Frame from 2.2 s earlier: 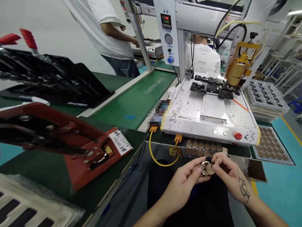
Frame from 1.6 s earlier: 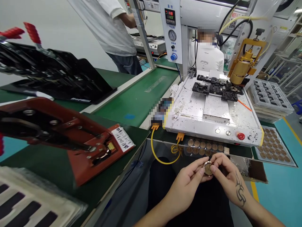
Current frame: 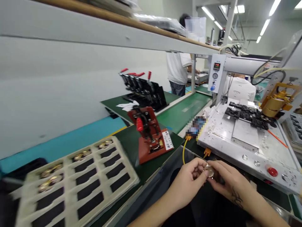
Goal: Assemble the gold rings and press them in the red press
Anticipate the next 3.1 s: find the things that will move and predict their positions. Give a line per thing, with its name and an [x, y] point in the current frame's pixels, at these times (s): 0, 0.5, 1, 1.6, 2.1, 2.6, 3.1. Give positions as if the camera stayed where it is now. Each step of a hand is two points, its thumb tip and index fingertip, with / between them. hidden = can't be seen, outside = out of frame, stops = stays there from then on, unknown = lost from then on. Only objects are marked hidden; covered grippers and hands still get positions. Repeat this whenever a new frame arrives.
gold ring case: [209, 171] [192, 162] [170, 149] [160, 141] [147, 147] [128, 155] [128, 155]
gold ring case: [155, 148] [155, 148] [155, 148] [153, 146] [114, 160] [67, 185] [98, 183]
red-handled press lever: [140, 125] [141, 129] [133, 98] [133, 98] [133, 98] [133, 98] [131, 124]
left hand: [210, 171]/[210, 170] [157, 127]/[139, 141] [124, 122]/[126, 125] [160, 146]/[156, 148] [116, 166]/[121, 159] [60, 198]/[77, 177] [86, 199]/[101, 178]
right hand: [211, 178]/[204, 164] [197, 165]/[195, 153] [176, 150]/[176, 142] [166, 145]/[167, 140] unknown

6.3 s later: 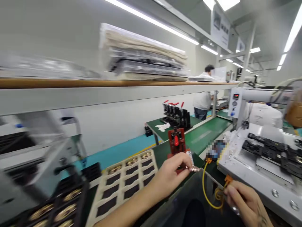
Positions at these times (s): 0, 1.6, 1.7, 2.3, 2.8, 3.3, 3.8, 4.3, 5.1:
gold ring case: [194, 169] outside outside outside [298, 154] [298, 146] stops
gold ring case: hidden [298, 154] [300, 154] [284, 139] [267, 156] [244, 179] outside outside outside
left hand: [188, 166]/[188, 171] outside outside [292, 147]/[292, 143] [267, 162]/[272, 156] [243, 184]/[246, 175] outside outside outside

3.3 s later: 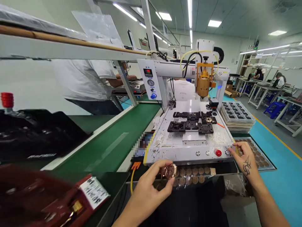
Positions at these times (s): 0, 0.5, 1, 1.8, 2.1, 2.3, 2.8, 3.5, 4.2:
gold ring case: [170, 171] [198, 186] [198, 184] [202, 182] [190, 186] [186, 188] [183, 192] [184, 197] [186, 196]
round bronze disc: hidden hidden hidden [215, 178] [205, 181] [200, 182] [197, 190] [186, 198] [186, 198]
left hand: [169, 177]/[171, 164] [197, 197]/[202, 184] [198, 192]/[201, 183] [203, 189]/[204, 180] [196, 194]/[190, 182] [190, 195]/[187, 180] [179, 192]/[186, 182] [179, 197]/[187, 184] [181, 198]/[188, 184]
right hand: [231, 146]/[233, 145] [204, 178]/[200, 175] [204, 178]/[200, 175] [216, 176]/[214, 174] [204, 180]/[207, 180] [200, 178]/[202, 180] [197, 185]/[202, 192] [188, 192]/[193, 199] [189, 193]/[193, 199]

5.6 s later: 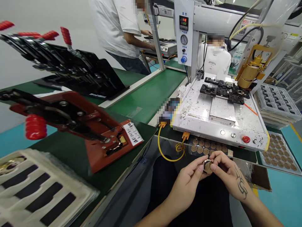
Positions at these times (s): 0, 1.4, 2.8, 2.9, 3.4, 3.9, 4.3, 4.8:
gold ring case: [208, 166] [210, 168] [209, 168] [210, 168] [208, 166] [206, 162] [200, 171] [199, 169]
round bronze disc: [208, 168] [211, 169] [210, 169] [210, 169] [208, 167] [204, 169] [200, 171] [199, 170]
left hand: [206, 166]/[211, 156] [207, 167]/[212, 158] [208, 168]/[213, 158] [208, 168]/[213, 158] [210, 171]/[211, 158] [201, 163]/[202, 147] [204, 175]/[203, 171] [200, 178]/[200, 170]
right hand: [212, 164]/[215, 171] [215, 168]/[218, 173] [213, 166]/[217, 174] [213, 166]/[216, 174] [212, 167]/[215, 174] [207, 166]/[206, 168] [202, 170]/[201, 169] [201, 167]/[200, 167]

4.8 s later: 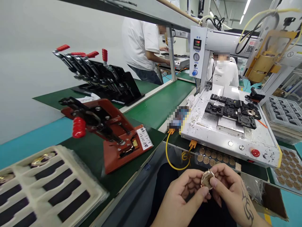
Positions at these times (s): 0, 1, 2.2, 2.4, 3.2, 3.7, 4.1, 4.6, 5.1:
gold ring case: [127, 150] [127, 150] [123, 152] [125, 148] outside [9, 210] [70, 204] [82, 217] outside
gold ring case: [208, 180] [195, 174] [138, 139] [138, 140] [126, 152] stops
red-handled press lever: [79, 127] [79, 127] [79, 127] [79, 127] [79, 127] [63, 129] [70, 134] stops
left hand: [210, 188]/[208, 181] [197, 177]/[196, 180] [122, 152]/[116, 158] [133, 145]/[131, 145] outside outside outside/[51, 211] outside/[69, 215] unknown
right hand: [210, 177]/[208, 177] [197, 186]/[193, 167] [142, 145]/[137, 141] [138, 144]/[136, 141] [98, 100]/[106, 107] [41, 145]/[31, 160] [81, 178]/[82, 177] outside/[78, 220] outside

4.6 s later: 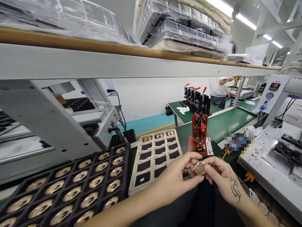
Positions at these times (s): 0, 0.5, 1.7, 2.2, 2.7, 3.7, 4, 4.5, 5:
gold ring case: [200, 168] [189, 189] outside hidden hidden hidden hidden hidden hidden
gold ring case: hidden hidden hidden [168, 133] [220, 157] outside outside outside outside
left hand: [202, 177]/[204, 163] [190, 204]/[185, 194] [118, 204]/[122, 205] [175, 130]/[173, 126] [214, 152]/[216, 156] outside outside outside outside
right hand: [205, 166]/[201, 168] [187, 190]/[188, 192] unknown

